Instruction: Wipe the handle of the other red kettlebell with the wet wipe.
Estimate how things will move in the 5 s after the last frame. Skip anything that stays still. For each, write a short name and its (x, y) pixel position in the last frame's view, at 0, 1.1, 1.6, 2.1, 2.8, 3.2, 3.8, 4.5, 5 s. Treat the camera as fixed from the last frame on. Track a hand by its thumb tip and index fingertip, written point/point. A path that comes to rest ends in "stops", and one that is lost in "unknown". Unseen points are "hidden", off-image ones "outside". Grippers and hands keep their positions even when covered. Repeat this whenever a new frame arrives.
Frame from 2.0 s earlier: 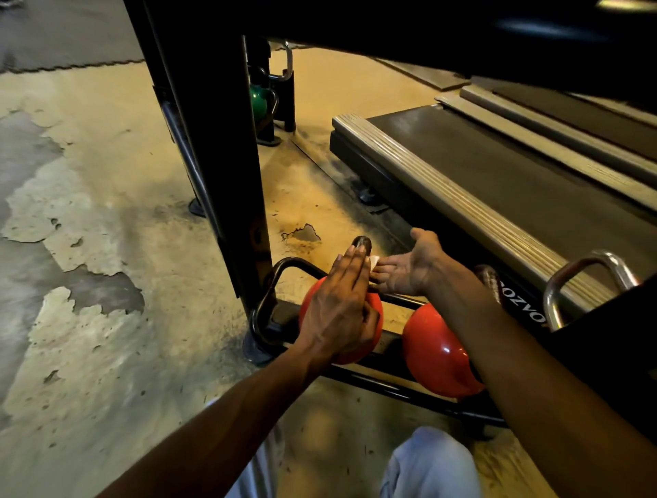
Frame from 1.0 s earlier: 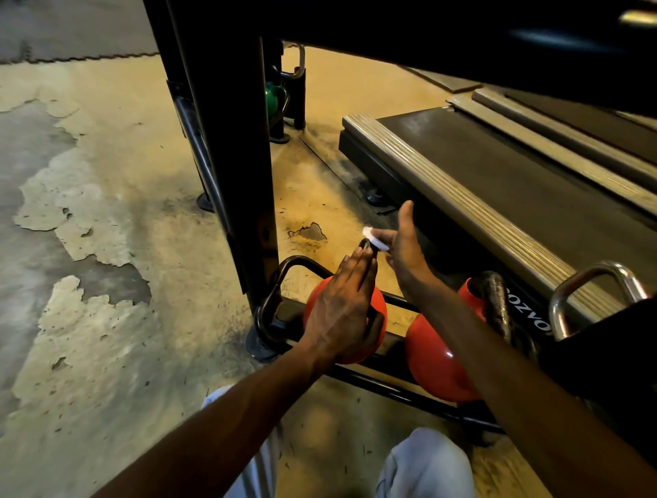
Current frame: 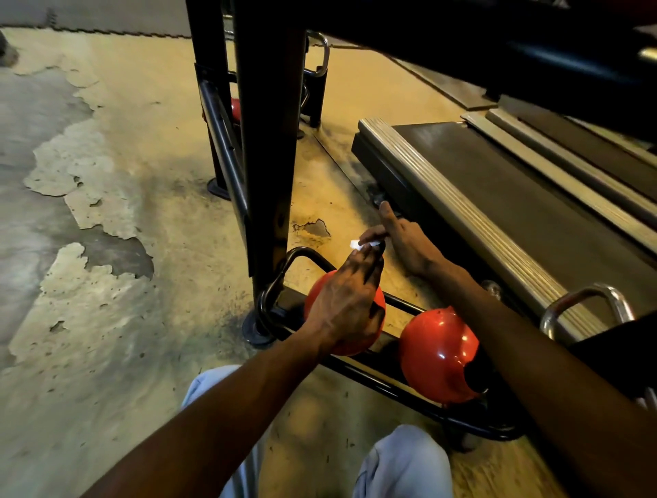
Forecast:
white wet wipe: (361, 244) (352, 256) (366, 261) (379, 266) (383, 270) (381, 269) (370, 289) (372, 287) (373, 276)
left hand: (384, 304)/(379, 245) (348, 347)/(361, 293) unknown
right hand: (384, 203)/(358, 243) (359, 279)/(355, 252) unknown

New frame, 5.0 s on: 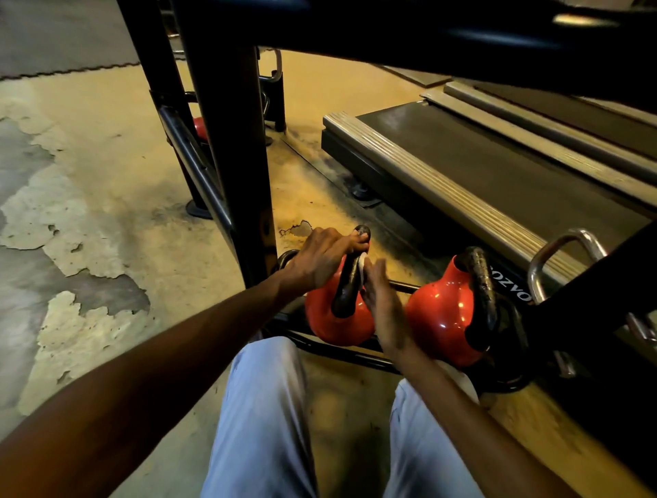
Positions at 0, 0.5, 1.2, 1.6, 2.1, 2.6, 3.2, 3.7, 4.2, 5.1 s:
white wet wipe: (363, 264) (353, 278) (346, 286) (343, 290) (366, 266) (365, 271) (364, 276) (354, 229) (349, 251) (363, 281)
left hand: (348, 256)/(356, 241) (352, 255)/(356, 240) (344, 251)/(338, 249) (349, 253)/(349, 247) (354, 261)/(364, 242) (360, 311)/(371, 257) (357, 303)/(359, 251) (346, 332)/(348, 278) (344, 336)/(348, 280) (364, 309)/(359, 268)
right hand: (376, 261)/(353, 257) (324, 325)/(350, 278) (309, 318)/(329, 284) (330, 355)/(341, 300) (403, 239)/(356, 258) (411, 243)/(359, 264) (397, 248)/(356, 274) (355, 223)/(348, 241) (350, 275)/(349, 248) (364, 282)/(362, 286)

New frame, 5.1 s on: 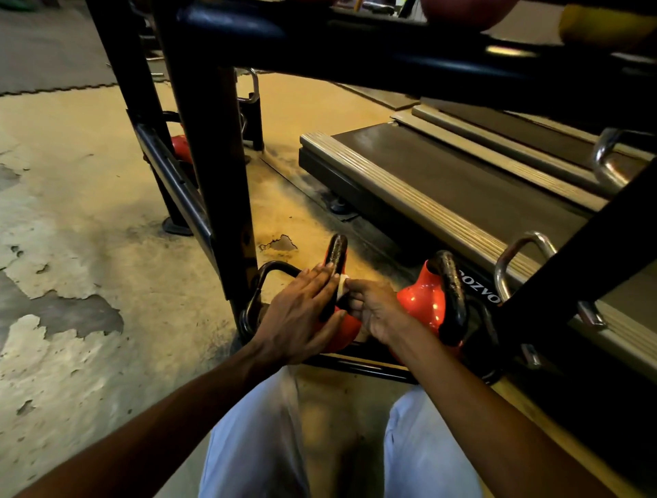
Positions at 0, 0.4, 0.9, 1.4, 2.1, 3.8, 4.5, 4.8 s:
white wet wipe: (342, 285) (371, 293) (477, 268) (460, 264) (458, 260) (433, 249) (432, 280) (461, 284)
left hand: (342, 310)/(337, 272) (361, 307)/(349, 275) (439, 336)/(441, 297) (465, 338)/(460, 292) (474, 346)/(477, 293) (464, 343)/(475, 305) (469, 333)/(479, 295) (464, 289)/(464, 255)
right hand: (343, 287)/(341, 290) (382, 292)/(378, 290) (483, 271)/(482, 262) (500, 248)/(451, 266) (513, 228)/(455, 262) (433, 220)/(431, 258) (498, 254)/(443, 288) (502, 248)/(441, 290)

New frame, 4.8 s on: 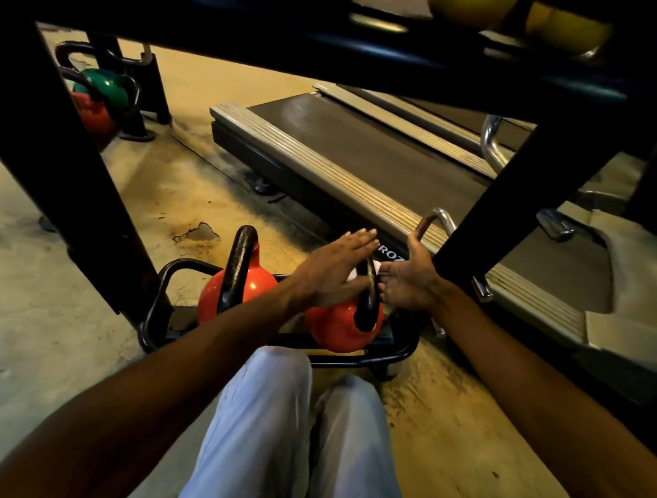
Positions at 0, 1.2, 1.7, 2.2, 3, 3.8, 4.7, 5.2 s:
white wet wipe: (374, 268) (378, 283) (375, 270) (366, 283) (372, 299) (360, 299) (373, 250) (381, 286)
left hand: (370, 277)/(373, 240) (363, 288)/(365, 250) (372, 283)/(376, 242) (364, 309)/(375, 242) (351, 276)/(374, 244) (355, 257)/(372, 235) (356, 261)/(360, 233) (368, 286)/(375, 245)
right hand: (408, 229)/(356, 276) (411, 242)/(370, 287) (419, 242)/(365, 272) (408, 247)/(357, 287) (337, 356)/(360, 306) (359, 352)/(355, 306) (393, 228)/(356, 251) (406, 261)/(369, 280)

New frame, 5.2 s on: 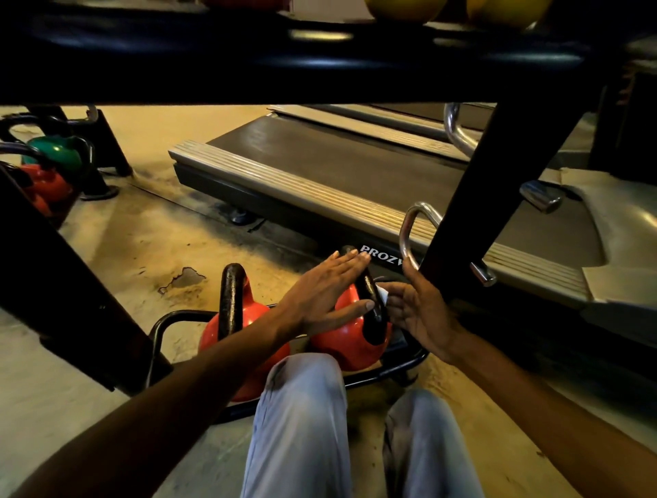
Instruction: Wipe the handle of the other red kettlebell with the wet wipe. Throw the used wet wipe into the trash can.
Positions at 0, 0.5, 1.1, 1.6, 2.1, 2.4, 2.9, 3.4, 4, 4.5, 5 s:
white wet wipe: (383, 295) (337, 250) (358, 250) (370, 274) (384, 302) (430, 326) (515, 371) outside outside hidden hidden
left hand: (370, 298)/(367, 254) (344, 279)/(320, 224) (361, 289)/(352, 249) (374, 285)/(366, 257) (383, 269)/(367, 274) (409, 284)/(388, 297) (525, 346)/(506, 349) outside outside unknown
right hand: (402, 264)/(369, 291) (346, 231)/(330, 259) (377, 218)/(349, 252) (367, 263)/(355, 275) (383, 309)/(380, 296) (399, 316)/(398, 297) (518, 370)/(520, 359) outside outside unknown

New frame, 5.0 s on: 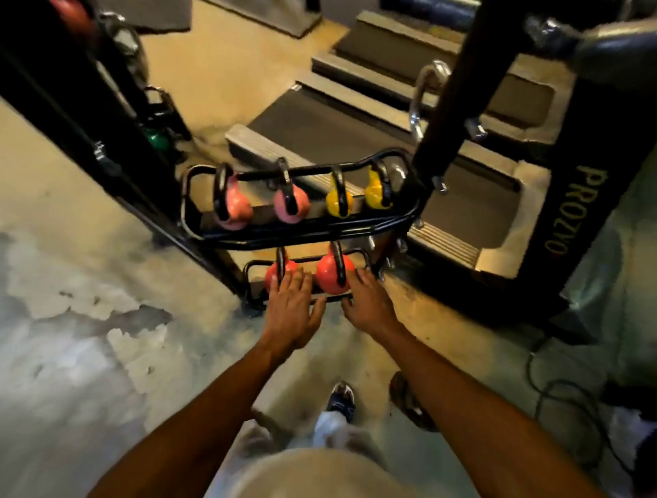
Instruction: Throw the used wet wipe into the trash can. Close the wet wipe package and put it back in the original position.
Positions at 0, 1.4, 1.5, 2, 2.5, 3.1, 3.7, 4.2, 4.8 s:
left hand: (325, 295)/(307, 276) outside outside outside outside outside outside outside outside
right hand: (345, 302)/(351, 268) outside outside outside outside outside outside outside (77, 12)/outside

